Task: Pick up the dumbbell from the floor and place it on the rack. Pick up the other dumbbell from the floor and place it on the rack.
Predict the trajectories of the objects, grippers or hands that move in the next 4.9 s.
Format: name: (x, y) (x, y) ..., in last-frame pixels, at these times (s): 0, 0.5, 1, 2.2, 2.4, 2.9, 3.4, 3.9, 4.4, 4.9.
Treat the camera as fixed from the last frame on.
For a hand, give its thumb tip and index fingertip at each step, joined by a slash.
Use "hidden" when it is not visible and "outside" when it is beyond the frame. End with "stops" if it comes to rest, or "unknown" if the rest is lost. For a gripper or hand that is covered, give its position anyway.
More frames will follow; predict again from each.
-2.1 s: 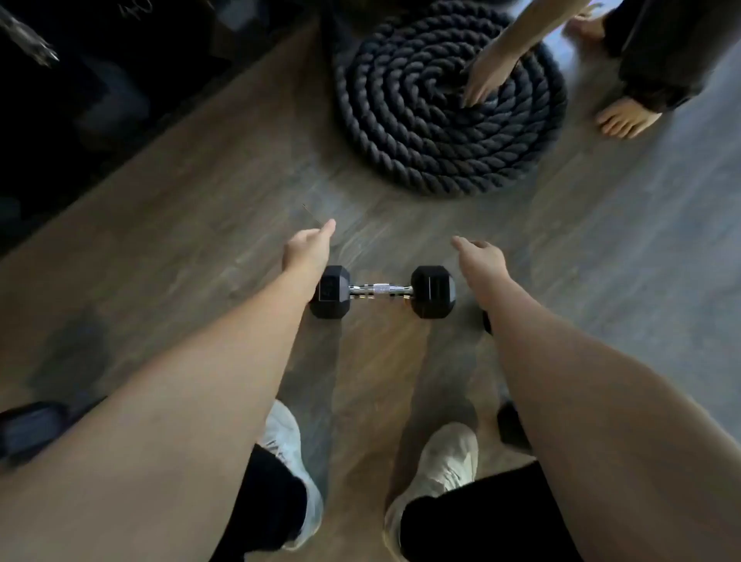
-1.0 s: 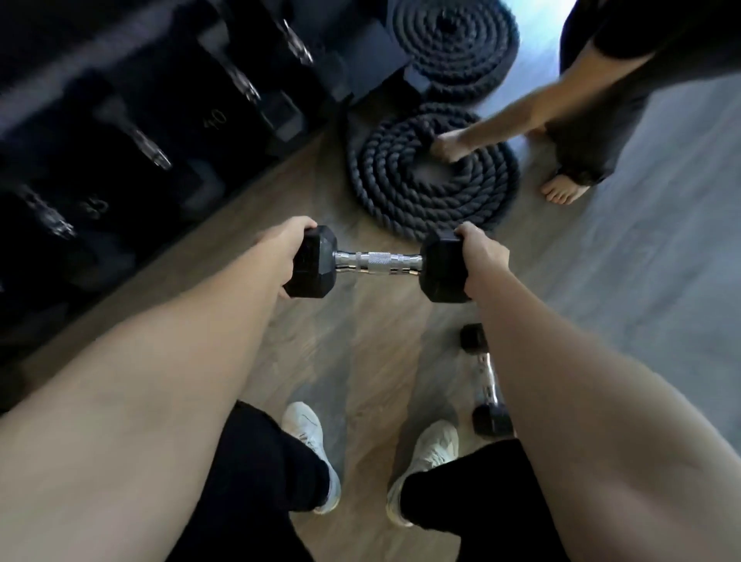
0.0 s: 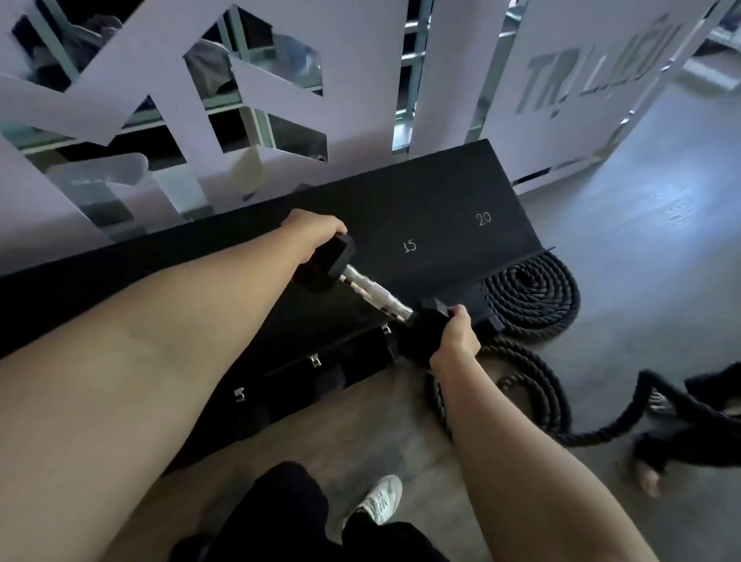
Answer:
small black hex dumbbell: (376, 294) (322, 253) (325, 262) (335, 267) stops
left hand: (347, 228)/(320, 229) (317, 209)/(293, 207) (327, 224)/(311, 225) (579, 262)/(567, 215) (680, 350)/(663, 288) outside outside outside outside outside/(721, 443)
right hand: (443, 301)/(440, 318) (368, 278)/(364, 289) (369, 287)/(367, 290) (651, 311)/(696, 292) outside outside outside outside outside outside

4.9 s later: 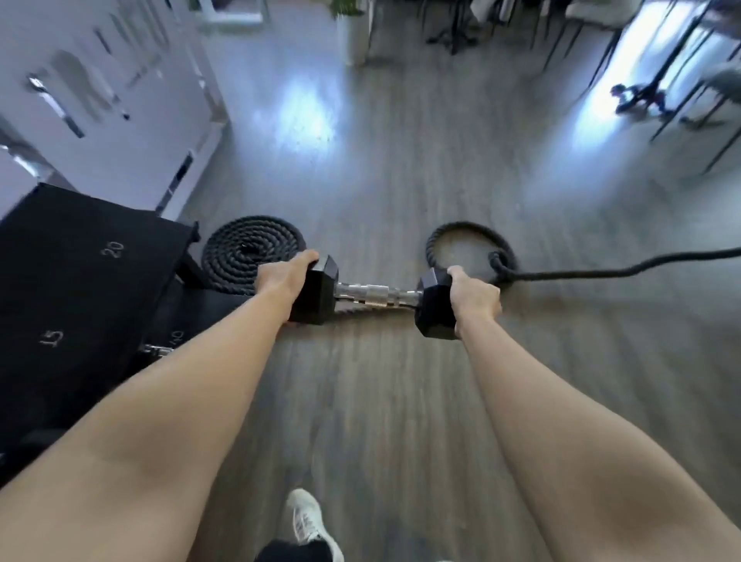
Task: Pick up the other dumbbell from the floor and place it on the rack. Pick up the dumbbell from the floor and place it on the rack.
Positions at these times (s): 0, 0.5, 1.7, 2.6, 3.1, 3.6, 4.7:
small black hex dumbbell: (377, 297) (44, 240) (31, 338) (53, 341) stops
left hand: (322, 249)/(299, 271) outside outside outside outside unknown
right hand: (456, 265)/(448, 287) (138, 192)/(146, 211) (89, 301)/(94, 312) outside outside unknown

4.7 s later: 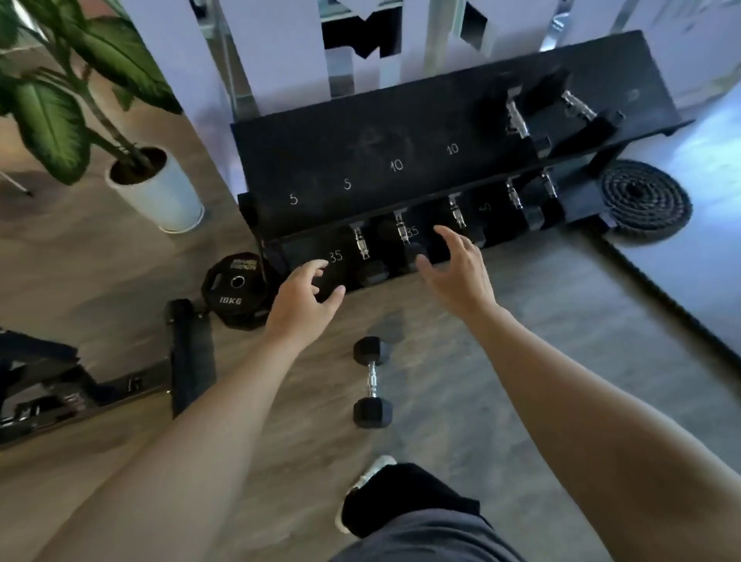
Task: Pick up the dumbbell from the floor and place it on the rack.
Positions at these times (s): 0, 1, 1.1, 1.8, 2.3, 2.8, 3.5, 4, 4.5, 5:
large black hex dumbbell: (372, 381) (372, 381) (372, 381) (372, 379) (372, 379) (371, 380) (361, 352) (341, 303) (327, 269) (328, 268)
left hand: (343, 285)/(326, 264) (382, 272)/(381, 269) (393, 272)/(393, 269) (386, 343)/(385, 339) (384, 345)/(380, 351) (384, 346)/(380, 350) (370, 317)/(370, 319) (343, 264)/(338, 269) (321, 236)/(315, 241) (325, 240)/(312, 233)
right hand: (420, 258)/(437, 230) (405, 336)/(411, 341) (413, 340)/(419, 346) (394, 404)/(398, 408) (387, 406)/(385, 411) (385, 409)/(384, 414) (382, 382)/(387, 385) (372, 322)/(375, 326) (358, 279)/(364, 285) (359, 278)/(364, 283)

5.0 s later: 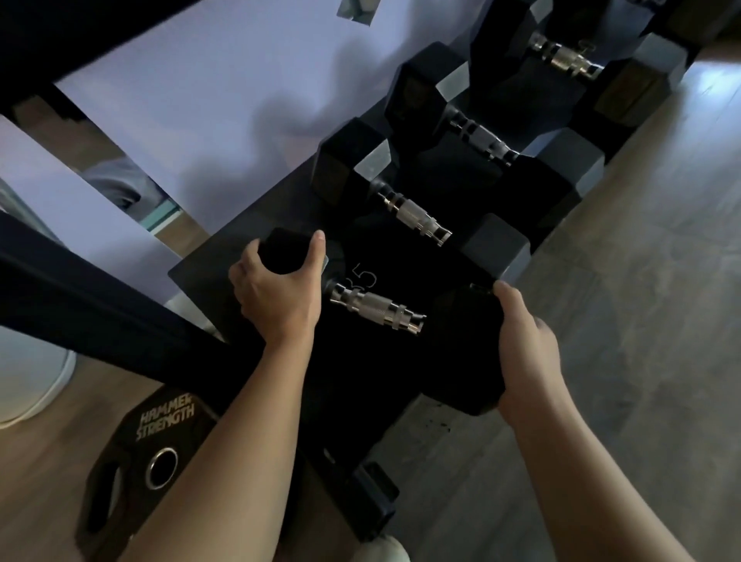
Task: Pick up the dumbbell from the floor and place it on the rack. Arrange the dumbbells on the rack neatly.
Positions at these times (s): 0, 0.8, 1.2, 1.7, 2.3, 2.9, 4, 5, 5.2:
large black hex dumbbell: (375, 308) (351, 294) (317, 287) (316, 296) (320, 308) (358, 311) hidden hidden hidden
left hand: (319, 234)/(273, 245) (303, 212)/(271, 216) (287, 206)/(252, 194) (290, 213)/(251, 201) (289, 219)/(248, 206) (609, 192)/(585, 177) unknown
right hand: (496, 285)/(492, 303) (490, 320)/(458, 297) (417, 341)/(406, 322) (384, 300)/(386, 294) (386, 306)/(379, 306) outside unknown

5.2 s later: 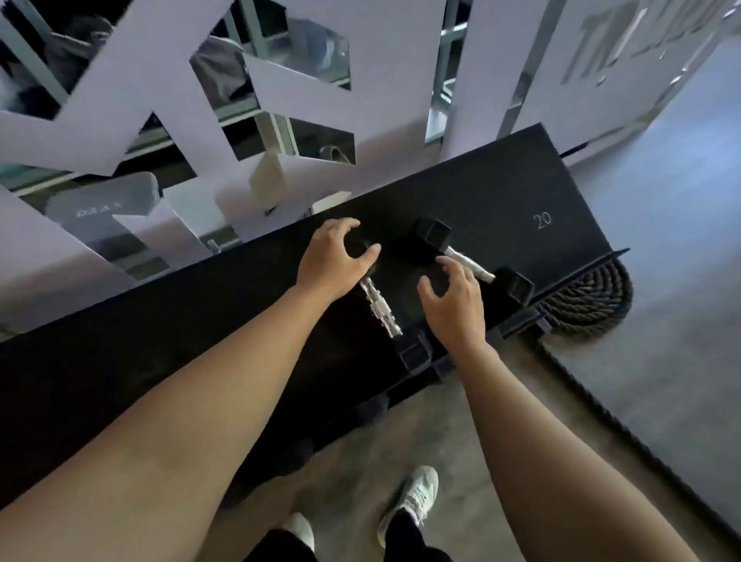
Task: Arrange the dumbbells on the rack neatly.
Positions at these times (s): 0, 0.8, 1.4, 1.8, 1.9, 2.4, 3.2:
left hand: (378, 250)/(359, 227) (380, 261)/(359, 236) (383, 263)/(360, 237) (463, 237)/(432, 209) (466, 240)/(439, 210) (452, 240)/(438, 222) (468, 231)/(447, 198)
right hand: (423, 278)/(438, 262) (407, 324)/(407, 326) (403, 324)/(405, 327) (509, 259)/(510, 261) (512, 266)/(511, 267) (514, 268)/(505, 275) (501, 285)/(487, 291)

